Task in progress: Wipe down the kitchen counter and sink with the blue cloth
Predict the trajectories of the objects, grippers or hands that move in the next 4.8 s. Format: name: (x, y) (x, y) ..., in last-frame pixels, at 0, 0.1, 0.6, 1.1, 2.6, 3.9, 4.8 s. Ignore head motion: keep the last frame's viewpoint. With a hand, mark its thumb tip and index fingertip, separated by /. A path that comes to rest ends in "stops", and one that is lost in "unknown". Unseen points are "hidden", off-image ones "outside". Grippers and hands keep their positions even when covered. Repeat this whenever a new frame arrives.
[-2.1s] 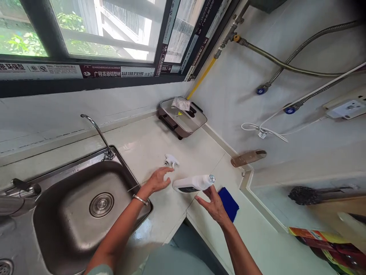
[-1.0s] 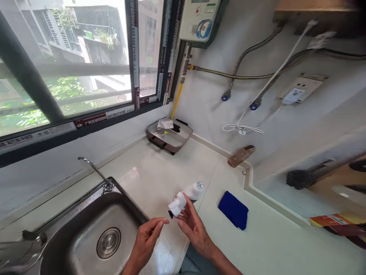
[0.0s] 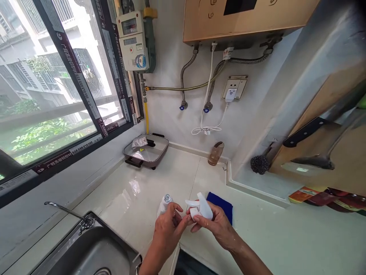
white spray bottle body: (164, 205) (164, 205) (164, 205) (169, 205) (162, 215) (165, 213) (170, 215)
white trigger spray head: (200, 208) (203, 200) (243, 173) (251, 177) (175, 192) (167, 194) (165, 198)
left hand: (189, 217)/(183, 214) (184, 215)/(179, 210) (169, 210)/(162, 193) (172, 203)/(171, 193) (178, 205)/(175, 199) (169, 208)/(165, 193) (168, 202)/(171, 193)
right hand: (195, 218)/(190, 211) (198, 209)/(194, 204) (221, 180)/(222, 170) (221, 186)/(223, 172) (162, 208)/(169, 205) (167, 205)/(165, 195) (172, 203)/(162, 196)

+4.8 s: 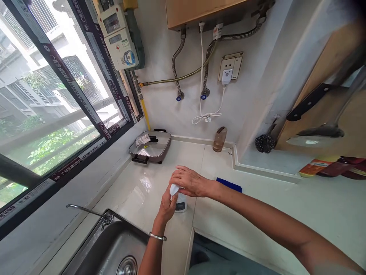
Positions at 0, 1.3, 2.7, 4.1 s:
white spray bottle body: (181, 203) hidden (170, 206) hidden
left hand: (177, 191)/(178, 183) (188, 195)/(183, 186) (190, 195)/(186, 189) (187, 200)/(184, 191)
right hand: (180, 192)/(170, 186) (186, 195)/(167, 188) (168, 187)/(174, 179) (187, 193)/(175, 199)

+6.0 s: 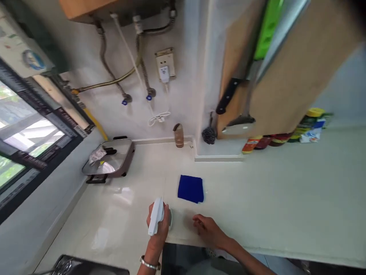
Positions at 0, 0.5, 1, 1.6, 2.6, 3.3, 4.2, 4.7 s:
white spray bottle body: (168, 219) hidden hidden (248, 184) hidden (235, 210) (239, 199) (241, 205)
white trigger spray head: (156, 215) (206, 198) (252, 181) (256, 178) (254, 181) (238, 176) (243, 178) (248, 180)
right hand: (194, 223)/(193, 225) (257, 215)/(247, 210) (274, 190)/(269, 178) (255, 184)/(244, 171) (255, 185)/(256, 174) (242, 181)/(236, 183) (251, 186)/(243, 180) (248, 190)/(246, 177)

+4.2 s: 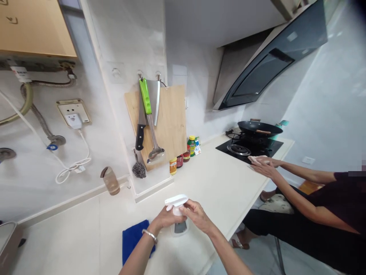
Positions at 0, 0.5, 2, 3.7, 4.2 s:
white spray bottle body: (180, 225) (183, 231) (182, 238) (193, 227) (193, 227)
white trigger spray head: (176, 202) (179, 202) (182, 209) stops
left hand: (185, 219)/(185, 214) (186, 217)/(184, 216) (188, 227)/(189, 226) (198, 204)/(191, 216) (194, 211)/(192, 216)
right hand: (181, 207)/(176, 204) (180, 212)/(177, 200) (180, 217)/(173, 209) unknown

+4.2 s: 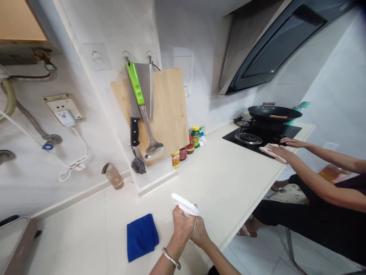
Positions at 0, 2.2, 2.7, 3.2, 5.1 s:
white spray bottle body: (195, 225) (189, 220) (189, 222) (189, 224) hidden

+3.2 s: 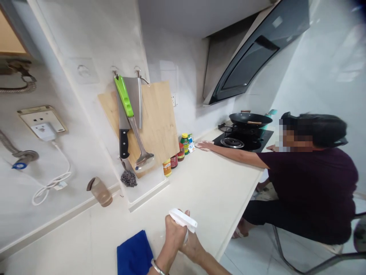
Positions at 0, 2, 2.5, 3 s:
white spray bottle body: (185, 238) hidden (180, 247) (183, 246)
white trigger spray head: (183, 219) (176, 211) (181, 220) (181, 228)
left hand: (192, 212)/(185, 224) (193, 222)/(183, 225) (189, 214)/(184, 217) (193, 222)/(184, 230)

